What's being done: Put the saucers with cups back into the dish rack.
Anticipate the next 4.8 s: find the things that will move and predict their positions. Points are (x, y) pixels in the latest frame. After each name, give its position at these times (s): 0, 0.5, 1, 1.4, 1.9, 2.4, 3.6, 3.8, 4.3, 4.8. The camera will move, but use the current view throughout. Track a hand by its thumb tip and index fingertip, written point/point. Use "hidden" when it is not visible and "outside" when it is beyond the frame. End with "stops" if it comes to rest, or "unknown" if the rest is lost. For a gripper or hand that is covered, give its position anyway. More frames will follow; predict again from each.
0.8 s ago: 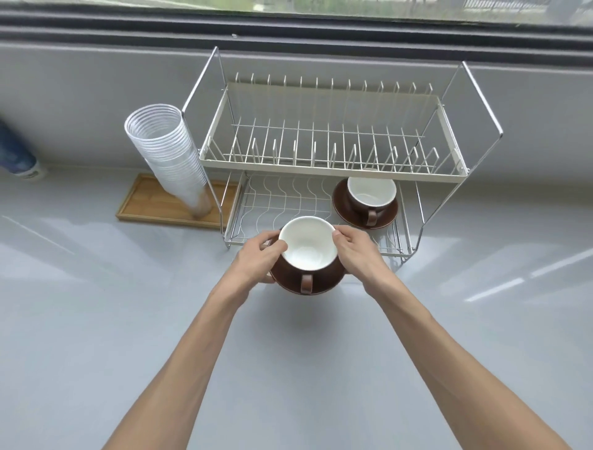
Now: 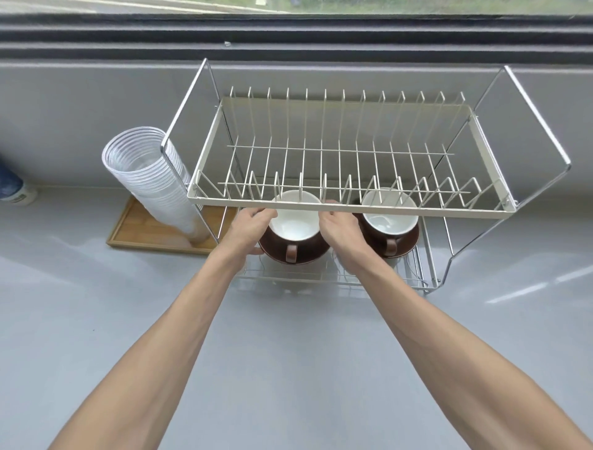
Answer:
left hand: (273, 212)/(275, 215) (283, 195)/(277, 204) (276, 213)/(272, 211) (306, 251)/(295, 247) (387, 224)/(363, 209) (379, 206)/(360, 204) (369, 249)/(356, 236) (346, 253)/(339, 234) (284, 220)/(268, 213) (272, 214)/(267, 215)
right hand: (325, 209)/(314, 217) (323, 204)/(313, 216) (326, 207)/(324, 222) (358, 245)/(349, 241) (401, 222)/(412, 213) (411, 206)/(402, 199) (401, 230)/(402, 216) (371, 234)/(374, 219) (316, 216)/(329, 201) (320, 212)/(321, 217)

